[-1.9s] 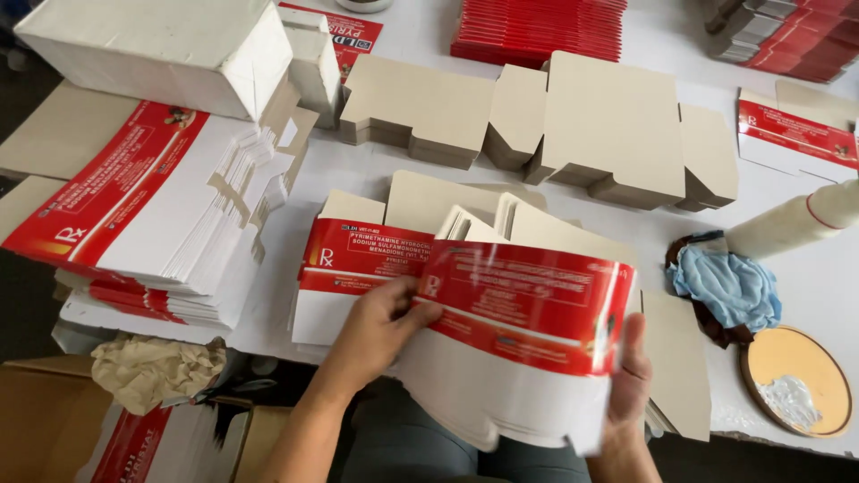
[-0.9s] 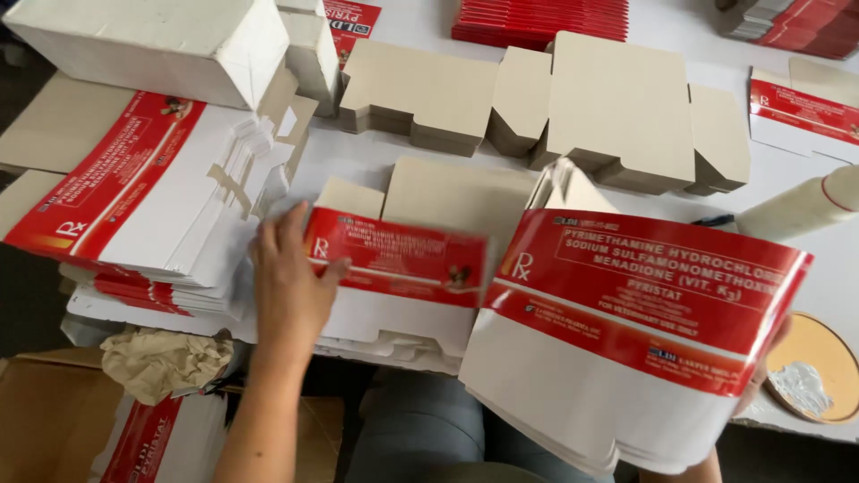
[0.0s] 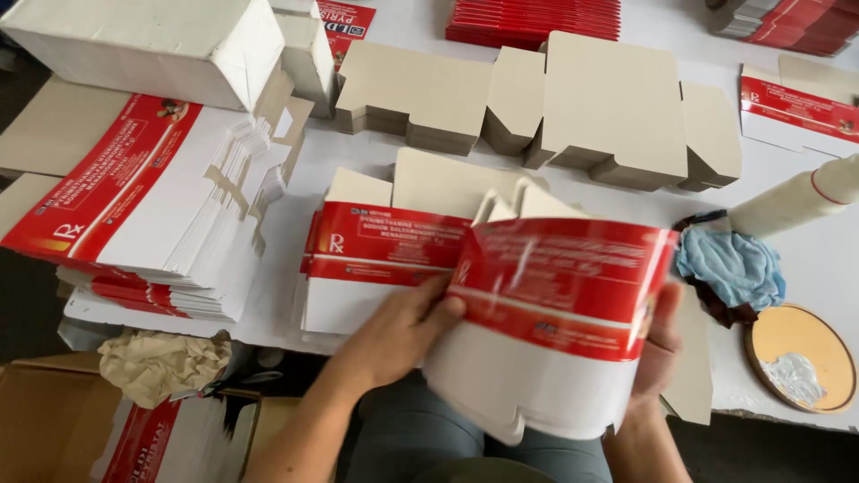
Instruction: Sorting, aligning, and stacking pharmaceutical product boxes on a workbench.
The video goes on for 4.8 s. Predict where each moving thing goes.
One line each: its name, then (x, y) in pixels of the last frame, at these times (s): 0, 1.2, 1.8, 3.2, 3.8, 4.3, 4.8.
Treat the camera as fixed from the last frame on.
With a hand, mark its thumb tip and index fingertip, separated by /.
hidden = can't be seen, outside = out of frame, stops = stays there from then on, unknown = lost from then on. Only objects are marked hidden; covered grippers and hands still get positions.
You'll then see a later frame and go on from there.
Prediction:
bundle of red and white flat cartons: (550, 315) (592, 314) (617, 321) (497, 310) (473, 290) (509, 288) (478, 316)
left hand: (460, 302)/(456, 268) (372, 259)/(338, 202) (381, 258)/(355, 209) (422, 271)/(432, 267) (389, 266)/(345, 200) (398, 269)/(405, 254) (397, 275)/(394, 268)
right hand: (689, 295)/(635, 275) (743, 295)/(694, 272) (761, 307)/(716, 276) (597, 262)/(541, 251) (611, 264)/(559, 249) (625, 256)/(575, 235) (607, 290)/(563, 281)

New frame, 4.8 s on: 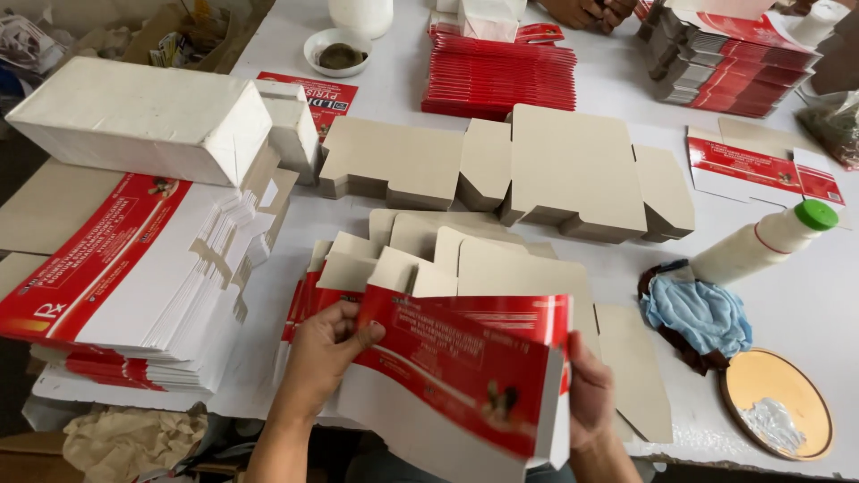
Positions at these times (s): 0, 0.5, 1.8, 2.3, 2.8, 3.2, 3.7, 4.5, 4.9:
bundle of red and white flat cartons: (463, 365) (503, 349) (437, 361) (423, 362) (530, 306) (444, 348) (590, 302) (428, 353) (417, 339)
left hand: (383, 327)/(380, 318) (360, 323)/(374, 304) (348, 316)/(355, 291) (355, 315)/(352, 308) (356, 304)/(355, 289) (381, 320)/(349, 266) (360, 324)/(342, 274) (361, 318)/(361, 306) (356, 314)/(362, 280)
right hand: (586, 335)/(543, 327) (632, 309)/(593, 312) (536, 315)/(487, 306) (536, 316)/(499, 306) (610, 281)/(574, 272) (536, 319)/(496, 311) (676, 285)/(660, 294) (499, 334)/(514, 292) (639, 190)/(685, 166)

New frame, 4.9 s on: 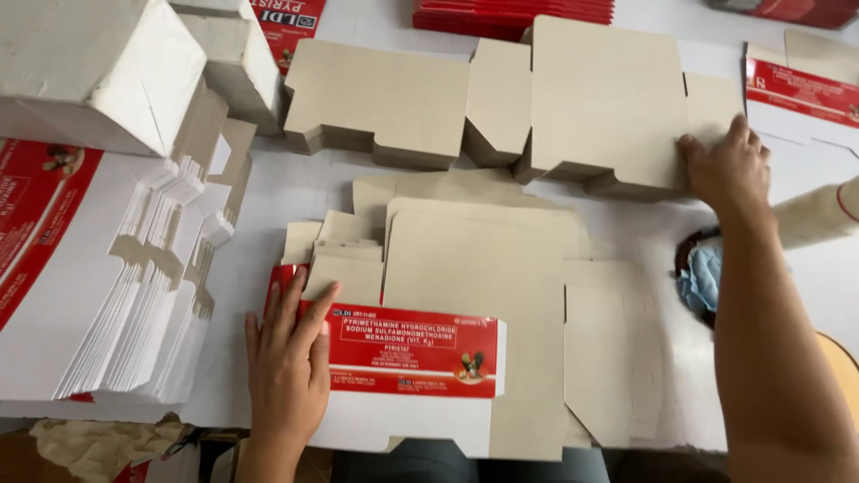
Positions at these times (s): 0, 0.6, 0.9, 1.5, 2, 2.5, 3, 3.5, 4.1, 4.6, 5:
bundle of red and white flat cartons: (530, 107) (530, 107) (530, 107) (500, 92) (522, 14) (594, 106) (531, 115) (463, 293) (612, 347) (485, 335) (462, 357)
left hand: (328, 328)/(333, 284) (350, 327)/(324, 276) (352, 333)/(321, 278) (331, 334)/(296, 282) (327, 340)/(298, 285) (454, 223)/(420, 143) (538, 97)/(518, 91) (396, 356)/(403, 293) (317, 385)/(255, 300) (370, 416)/(361, 336) (375, 411)/(348, 326)
right hand: (684, 144)/(749, 113) (452, 135)/(467, 94) (271, 123)/(319, 84) (265, 101)/(314, 78) outside (680, 164)/(663, 122) (642, 172)/(642, 119) (690, 376)/(642, 307) (686, 422)/(634, 383) (626, 400)/(593, 374) (637, 450)/(623, 368)

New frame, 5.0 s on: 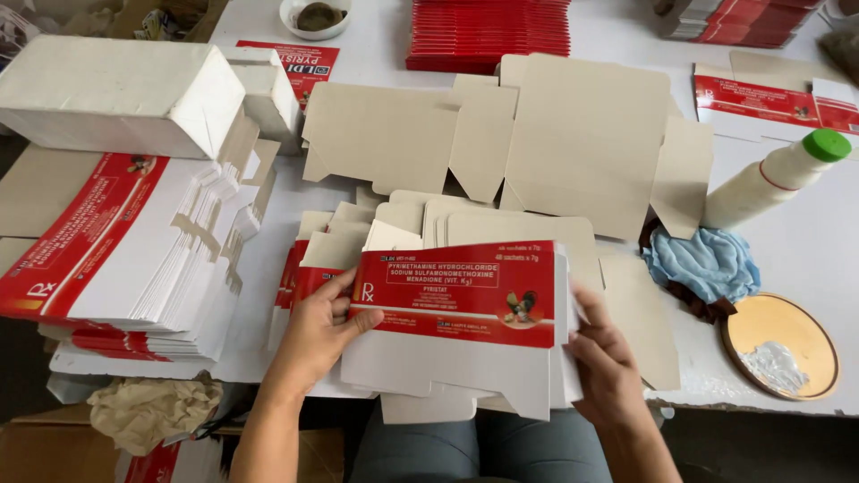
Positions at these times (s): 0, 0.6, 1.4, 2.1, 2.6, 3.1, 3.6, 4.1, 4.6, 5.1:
bundle of red and white flat cartons: (459, 311) (610, 314) (635, 310) (514, 304) (481, 309) (612, 318) (477, 332) (548, 330) (502, 312) (493, 329)
left hand: (383, 314)/(364, 266) (376, 311)/(343, 250) (333, 295)/(303, 244) (367, 302)/(358, 273) (409, 303)/(401, 270) (336, 288)/(307, 238) (421, 310)/(397, 257) (374, 293)/(365, 254) (371, 288)/(364, 286) (399, 297)/(394, 277)
right hand: (572, 327)/(563, 274) (627, 297)/(595, 292) (627, 297)/(610, 271) (626, 297)/(588, 282) (576, 301)/(540, 292) (609, 304)/(569, 282) (566, 313)/(523, 303) (604, 330)/(560, 293) (568, 311)/(539, 296) (573, 324)/(537, 303)

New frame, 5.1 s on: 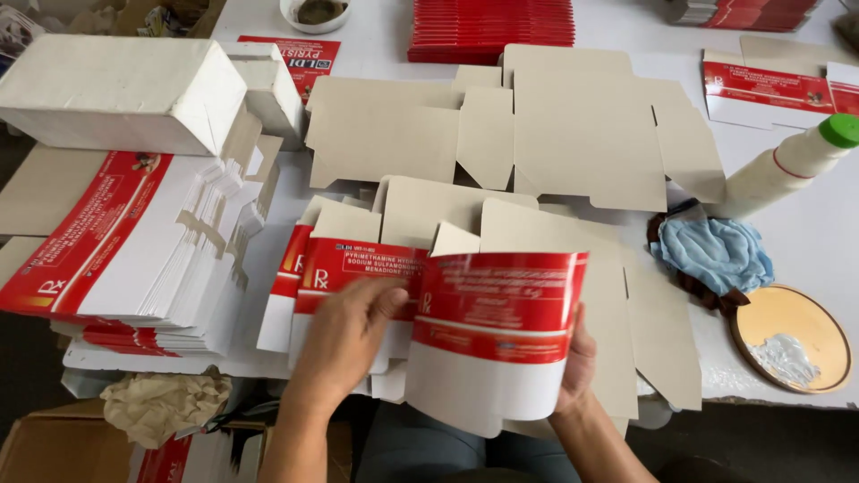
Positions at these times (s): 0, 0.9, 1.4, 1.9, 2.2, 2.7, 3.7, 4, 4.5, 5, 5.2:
bundle of red and white flat cartons: (497, 329) (460, 322) (473, 320) (463, 318) (470, 330) stops
bundle of red and white flat cartons: hidden hidden hidden (516, 119) (516, 119) (516, 119) (516, 119) (509, 88) (463, 43) (561, 102) (536, 119)
left hand: (400, 297)/(396, 277) (375, 300)/(354, 258) (377, 307)/(352, 260) (399, 318)/(367, 264) (408, 329)/(407, 288) (410, 322)/(411, 280) (417, 324)/(414, 275) (414, 327)/(411, 281) (409, 334)/(409, 288) (446, 284)/(440, 223) (475, 147)/(469, 141)
right hand: (579, 322)/(542, 301) (543, 298)/(505, 290) (561, 299)/(570, 254) (501, 341)/(503, 315) (512, 291)/(509, 268) (538, 153)/(525, 115) (336, 141)/(334, 98) (331, 130)/(334, 92) (369, 52)/outside (610, 105)/(609, 79) (588, 135)/(597, 104)

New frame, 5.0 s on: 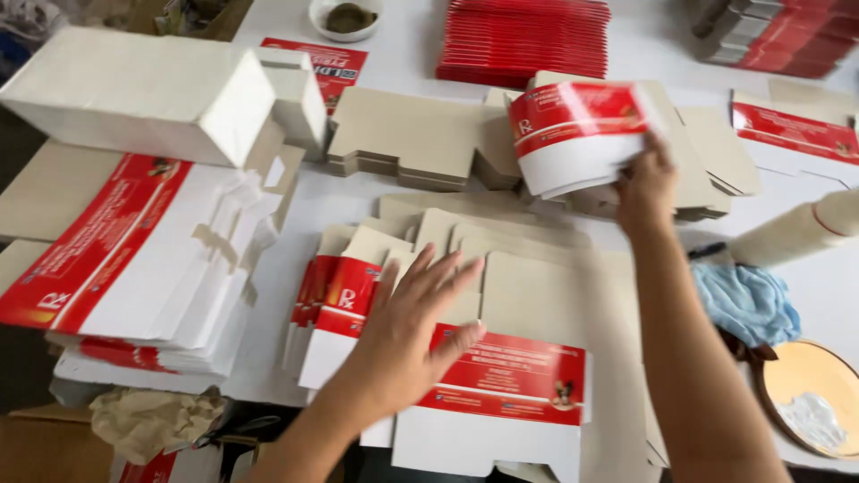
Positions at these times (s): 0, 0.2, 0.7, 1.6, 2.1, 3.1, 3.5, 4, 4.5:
bundle of red and white flat cartons: (584, 134) (558, 149) (533, 153) (466, 353) (622, 350) (571, 341) (521, 347) (539, 357) (547, 375)
left hand: (481, 325)/(476, 259) (514, 182)/(502, 172) (528, 139)/(510, 135) (432, 359)/(424, 322) (420, 363)/(389, 312) (390, 359)/(358, 306) (454, 367)/(426, 306) (397, 356)/(373, 301) (472, 371)/(462, 319)
right hand: (644, 146)/(644, 119) (619, 174)/(629, 144) (614, 191)/(655, 158) (617, 351)/(573, 344) (674, 352)/(635, 327) (650, 365)/(625, 331) (644, 373)/(603, 337) (652, 375)/(619, 332) (659, 359)/(615, 344)

